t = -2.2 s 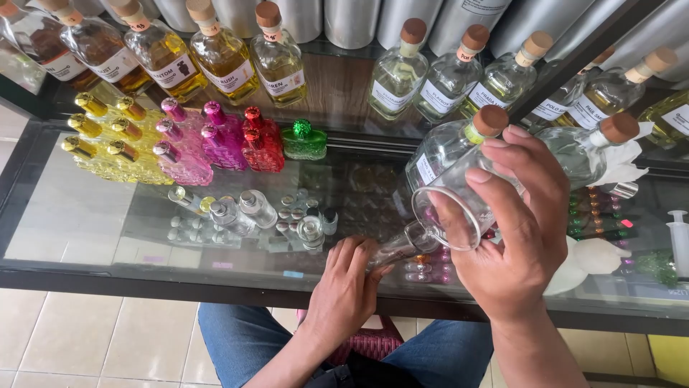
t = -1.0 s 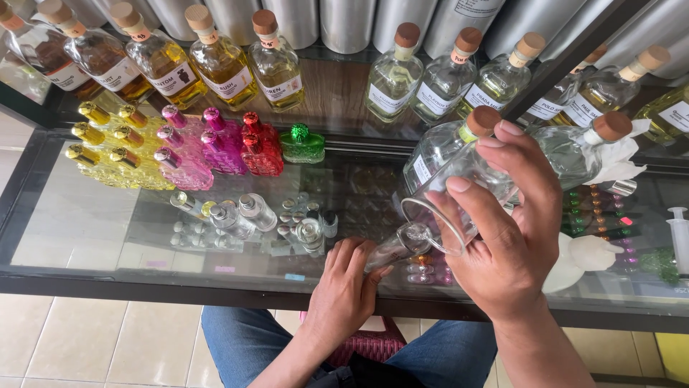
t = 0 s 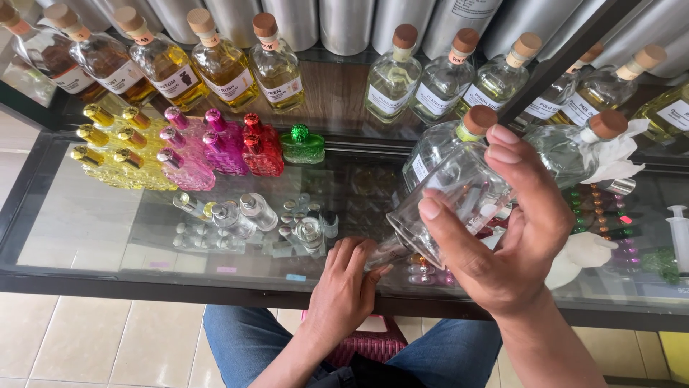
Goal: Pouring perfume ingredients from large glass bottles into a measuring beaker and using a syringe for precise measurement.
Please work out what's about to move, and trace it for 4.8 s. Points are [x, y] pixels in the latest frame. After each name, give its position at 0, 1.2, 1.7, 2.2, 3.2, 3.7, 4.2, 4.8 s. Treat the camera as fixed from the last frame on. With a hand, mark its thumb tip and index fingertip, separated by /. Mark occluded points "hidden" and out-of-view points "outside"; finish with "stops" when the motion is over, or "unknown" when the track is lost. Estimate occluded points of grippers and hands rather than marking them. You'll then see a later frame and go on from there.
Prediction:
small glass measuring beaker: [445, 207] [366, 190] stops
glass graduated cylinder: [390, 250] [389, 254] [397, 255] [459, 252] [452, 230] [444, 218] [425, 205] [409, 209]
small open clear perfume bottle: [310, 233] [310, 233] [310, 233] [310, 233] [309, 242] [316, 242] [318, 242] [337, 243]
left hand: [381, 266]/[376, 250] [375, 266]/[375, 251] [377, 272]/[383, 248] [368, 354]/[351, 298] [328, 253]/[311, 225] [332, 258]/[314, 230] [333, 260]/[321, 231] [348, 268]/[343, 230]
right hand: [431, 202]/[500, 158] [348, 214]/[363, 174] [395, 308]/[408, 248] [426, 270]/[423, 255] [428, 246]/[432, 229] [413, 237]/[412, 216] [394, 222]/[400, 200] [384, 222]/[415, 192]

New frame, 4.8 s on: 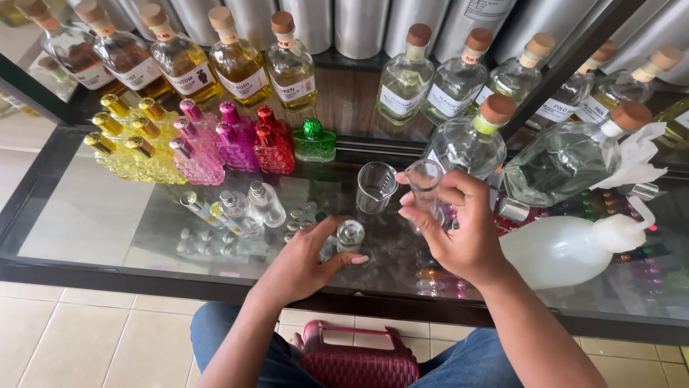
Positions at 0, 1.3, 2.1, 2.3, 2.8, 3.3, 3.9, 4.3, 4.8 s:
glass graduated cylinder: [426, 194] [436, 183] [430, 183] [428, 184] [432, 185] [433, 183] stops
small open clear perfume bottle: [348, 237] [344, 208] [349, 208] [351, 211] stops
left hand: [359, 264]/[354, 225] [364, 225]/[355, 200] [367, 227]/[358, 199] [365, 229]/[359, 201] [367, 230]/[359, 199] [368, 229]/[360, 199] [370, 233]/[361, 200] stops
right hand: [399, 209]/[433, 175] [432, 194]/[438, 162] [423, 185]/[425, 168] [421, 183]/[417, 169] [424, 180]/[413, 173] [428, 178]/[417, 174] [430, 178]/[417, 174] [431, 177]/[419, 173] [439, 171]/[423, 175]

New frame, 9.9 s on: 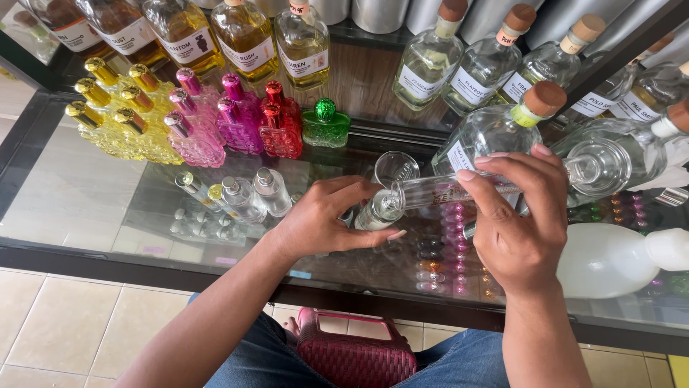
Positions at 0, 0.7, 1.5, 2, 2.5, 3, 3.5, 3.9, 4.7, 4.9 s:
glass graduated cylinder: [482, 185] [482, 185] [482, 184] [482, 183] [482, 182] [485, 181] [486, 180] [486, 180] [485, 181] [550, 174]
small open clear perfume bottle: [379, 211] [380, 211] [379, 211] [380, 211] [380, 211] [380, 210] [380, 211] [381, 211] [378, 211] [386, 226]
left hand: [397, 236]/[381, 199] [396, 236]/[382, 199] [396, 236]/[380, 202] [397, 237]/[381, 200] [396, 238]/[378, 201] [396, 236]/[379, 200] [396, 236]/[381, 200] [396, 237]/[383, 199] [396, 240]/[384, 203] [393, 262]/[393, 222]
right hand: [482, 170]/[463, 174] [486, 170]/[462, 173] [481, 170]/[461, 174] [481, 170]/[462, 175] [492, 168]/[462, 175] [489, 172]/[462, 174] [490, 171]/[459, 174] [482, 168]/[459, 173] [470, 175]/[490, 167] [511, 173]/[577, 161]

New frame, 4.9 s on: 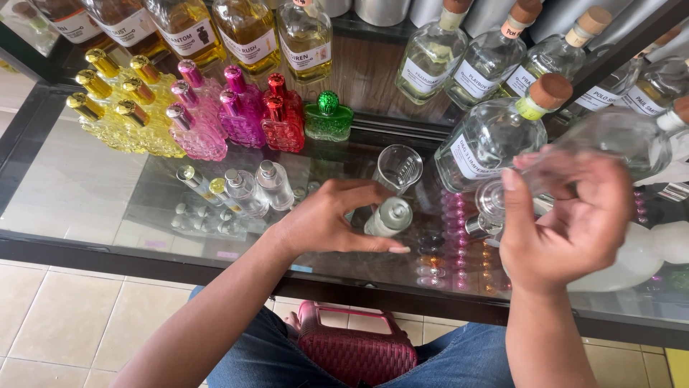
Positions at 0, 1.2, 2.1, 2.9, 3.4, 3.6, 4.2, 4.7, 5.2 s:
glass graduated cylinder: [554, 167] [465, 163] [463, 170] stops
small open clear perfume bottle: [389, 219] [394, 235] stops
white plastic squeeze bottle: [608, 257] [608, 257] [608, 257] [608, 257] [602, 257] [619, 270] [688, 254] outside outside
left hand: [396, 255]/[396, 214] [395, 273]/[409, 222] [350, 265]/[359, 220] [400, 269]/[374, 212] [401, 256]/[385, 227] stops
right hand: [515, 165]/[583, 153] [432, 177]/[493, 146] [485, 273]/[458, 294] [476, 296]/[471, 286] [530, 270]/[639, 253] [547, 276]/[660, 261] [621, 258]/outside [563, 232]/[565, 224] [556, 221]/[510, 185]

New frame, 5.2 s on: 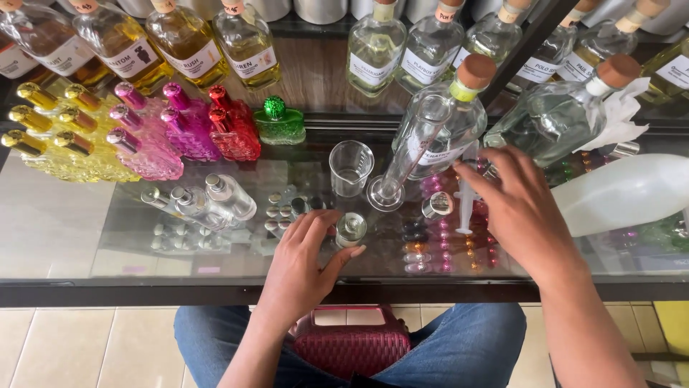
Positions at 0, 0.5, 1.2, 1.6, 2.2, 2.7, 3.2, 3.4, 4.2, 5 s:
glass graduated cylinder: [407, 155] [409, 157] [540, 168] [433, 162] [443, 153] [434, 146] [439, 146] [446, 147] [444, 151] [405, 149]
small open clear perfume bottle: [350, 230] [335, 237] stops
clear plastic syringe with needle: [467, 194] [449, 203] stops
left hand: [359, 250]/[340, 219] [344, 256]/[331, 227] [338, 256]/[324, 222] stops
right hand: [507, 193]/[458, 165] [386, 184]/[395, 170] [465, 212]/[467, 192] [452, 177]/[445, 160] [494, 167]/[435, 139] [471, 137]/[421, 140] [477, 144]/[430, 135] [500, 142]/[440, 131] [459, 183]/[461, 151] [379, 174]/[410, 139]

